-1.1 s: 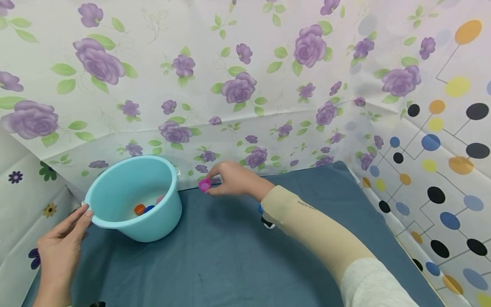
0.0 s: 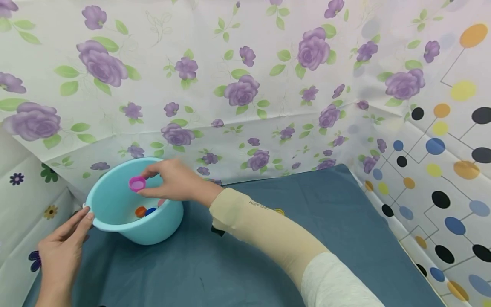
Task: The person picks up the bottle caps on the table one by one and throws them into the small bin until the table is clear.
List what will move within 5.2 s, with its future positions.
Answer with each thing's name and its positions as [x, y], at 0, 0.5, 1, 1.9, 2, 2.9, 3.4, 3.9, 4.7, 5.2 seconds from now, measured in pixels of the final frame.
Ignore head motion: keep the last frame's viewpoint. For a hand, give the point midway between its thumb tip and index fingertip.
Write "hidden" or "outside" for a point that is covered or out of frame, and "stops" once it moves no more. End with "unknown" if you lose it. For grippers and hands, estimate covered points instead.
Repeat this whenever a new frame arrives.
magenta bottle cap: [137, 183] [128, 191] [136, 201] hidden hidden hidden hidden hidden hidden hidden
right hand: [141, 187] [132, 196] [133, 197] [151, 189] [167, 185] [272, 195] [285, 215] [285, 223] [284, 221] [283, 218]

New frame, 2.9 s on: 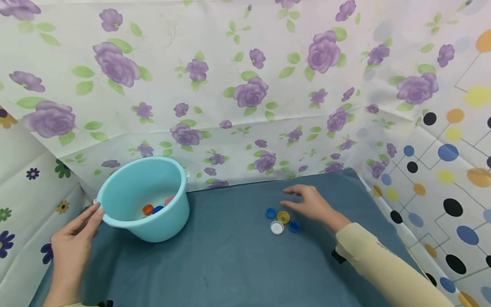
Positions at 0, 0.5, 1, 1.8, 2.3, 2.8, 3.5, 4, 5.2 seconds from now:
blue bottle cap: [295, 227] [295, 227] [295, 227] [293, 225] [292, 221] [292, 208] [276, 188] [261, 181] [203, 172]
right hand: [278, 197] [291, 218] [290, 225] [289, 224] [288, 220] [287, 208] [271, 189] [258, 183] [202, 175]

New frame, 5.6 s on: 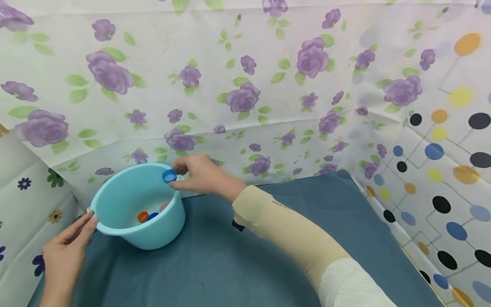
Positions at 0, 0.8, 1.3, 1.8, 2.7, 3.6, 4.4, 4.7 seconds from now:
blue bottle cap: [170, 176] [133, 194] [133, 201] [135, 224] stops
right hand: [170, 179] [135, 197] [133, 203] [136, 202] [166, 188] [257, 191] [278, 212] [275, 215]

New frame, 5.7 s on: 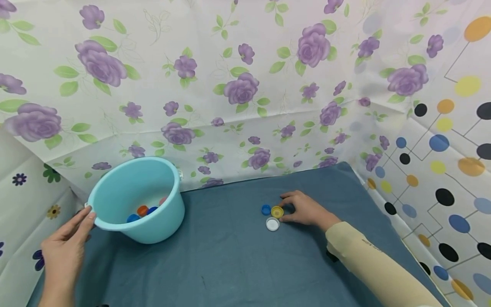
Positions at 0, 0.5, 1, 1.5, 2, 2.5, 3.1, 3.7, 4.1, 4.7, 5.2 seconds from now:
gold bottle cap: [277, 211] [277, 212] [279, 210] [279, 200] [271, 191] [249, 179] [207, 172] [174, 170] [158, 171] [133, 179] [130, 187]
right hand: [275, 212] [274, 212] [275, 210] [275, 201] [267, 192] [245, 181] [206, 174] [174, 173] [160, 174] [135, 183] [132, 191]

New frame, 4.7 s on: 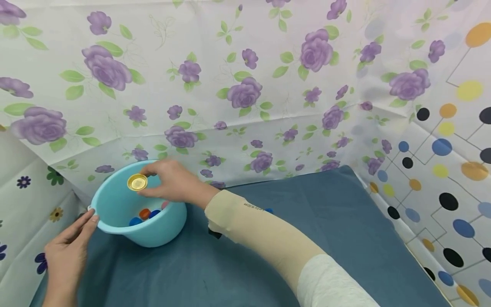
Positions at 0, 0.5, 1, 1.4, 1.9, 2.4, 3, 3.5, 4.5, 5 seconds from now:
right hand: [139, 186] [135, 194] [138, 193] [142, 189] [161, 177] [201, 171] [250, 180] [268, 196] [264, 211] [263, 211]

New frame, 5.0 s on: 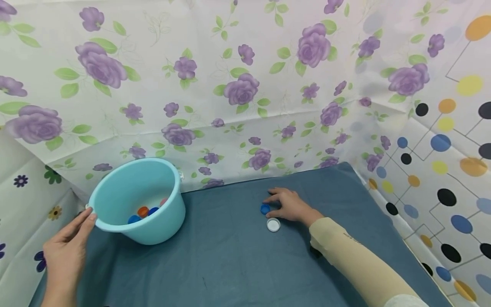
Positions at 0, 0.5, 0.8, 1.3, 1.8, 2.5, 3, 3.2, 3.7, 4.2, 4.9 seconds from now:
blue bottle cap: [265, 209] [266, 209] [268, 206] [264, 199] [247, 186] [191, 172] [155, 170] [145, 169] [130, 179] [128, 189] hidden
right hand: [262, 208] [263, 208] [263, 205] [259, 199] [243, 186] [188, 174] [155, 172] [147, 172] [132, 180] [129, 192] [132, 191]

